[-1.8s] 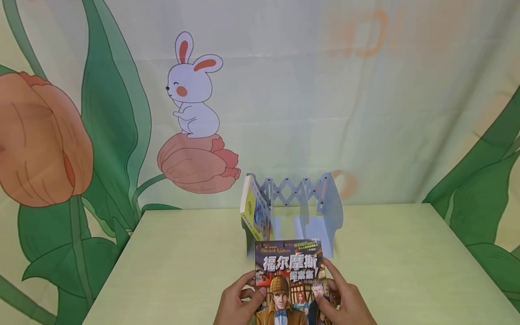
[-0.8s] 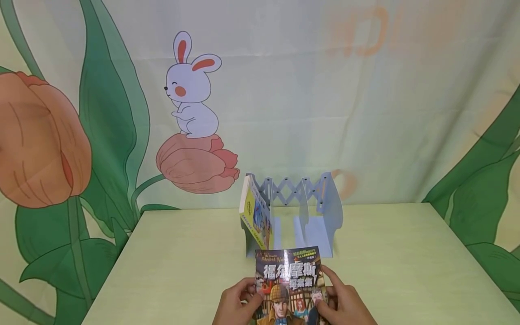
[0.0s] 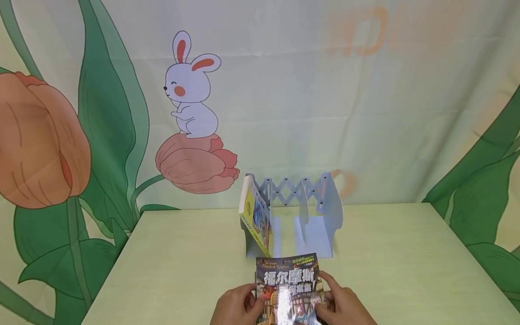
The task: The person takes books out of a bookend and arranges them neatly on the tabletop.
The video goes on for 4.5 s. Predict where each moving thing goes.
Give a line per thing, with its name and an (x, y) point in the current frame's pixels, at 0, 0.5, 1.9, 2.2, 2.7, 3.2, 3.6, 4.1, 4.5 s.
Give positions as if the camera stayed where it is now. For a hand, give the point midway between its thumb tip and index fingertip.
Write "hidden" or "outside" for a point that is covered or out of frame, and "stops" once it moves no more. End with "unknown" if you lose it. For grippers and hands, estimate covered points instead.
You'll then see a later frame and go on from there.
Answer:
left hand: (258, 282) (257, 286) (254, 277) (252, 272) (252, 256) (235, 225) (237, 219) (239, 210) (242, 209)
right hand: (303, 272) (304, 276) (303, 263) (302, 262) (298, 264) stops

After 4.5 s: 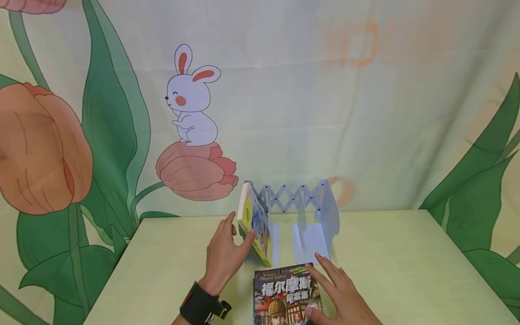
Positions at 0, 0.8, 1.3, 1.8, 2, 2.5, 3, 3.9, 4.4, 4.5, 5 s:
left hand: (241, 215) (242, 212) (243, 212) (243, 212) (243, 212) (244, 214) (243, 212) (240, 207) (240, 206) stops

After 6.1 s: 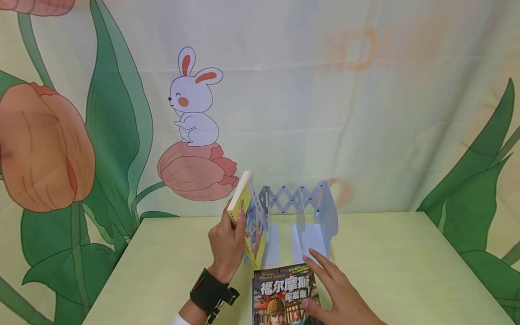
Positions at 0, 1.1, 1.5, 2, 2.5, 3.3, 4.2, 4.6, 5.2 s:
yellow and white paperback book: (250, 219) (251, 216) (250, 214) (249, 212) (250, 212) (256, 220) (271, 238) (274, 246) (279, 256)
left hand: (236, 201) (236, 200) (236, 200) (235, 198) (235, 197) (235, 206) (243, 216) (244, 218) (249, 219)
right hand: (293, 263) (289, 253) (288, 251) (288, 251) (290, 250) (293, 242) (295, 235) (297, 231) (299, 229)

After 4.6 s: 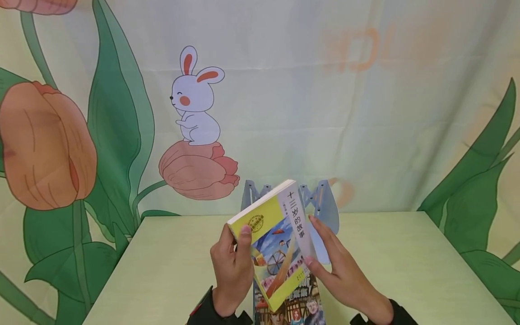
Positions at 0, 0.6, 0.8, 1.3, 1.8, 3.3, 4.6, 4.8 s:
yellow and white paperback book: (275, 245) (280, 255) (281, 258) (282, 260) (283, 261) (288, 263) (291, 273) (291, 276)
left hand: (246, 217) (250, 217) (251, 218) (249, 218) (247, 216) (251, 230) (252, 240) (253, 242)
right hand: (298, 230) (300, 228) (298, 230) (296, 236) (297, 237) (306, 237) (304, 244) (303, 248)

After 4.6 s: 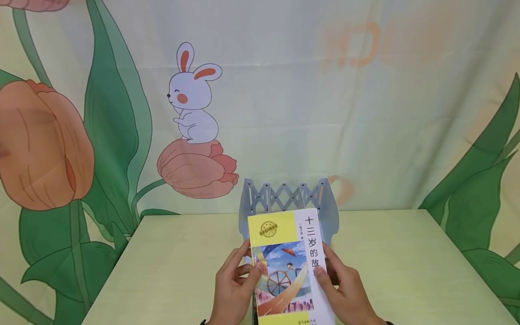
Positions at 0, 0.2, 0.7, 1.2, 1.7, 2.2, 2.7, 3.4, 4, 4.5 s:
yellow and white paperback book: (290, 273) (290, 275) (288, 281) (287, 287) (286, 292) (287, 293) (287, 297) (287, 299) stops
left hand: (251, 239) (252, 241) (252, 248) (252, 254) (253, 259) (253, 260) (254, 262) (255, 266) (256, 268) (257, 270)
right hand: (303, 244) (303, 247) (302, 253) (300, 259) (299, 263) (299, 266) (299, 268) (298, 272) (297, 277) (296, 279)

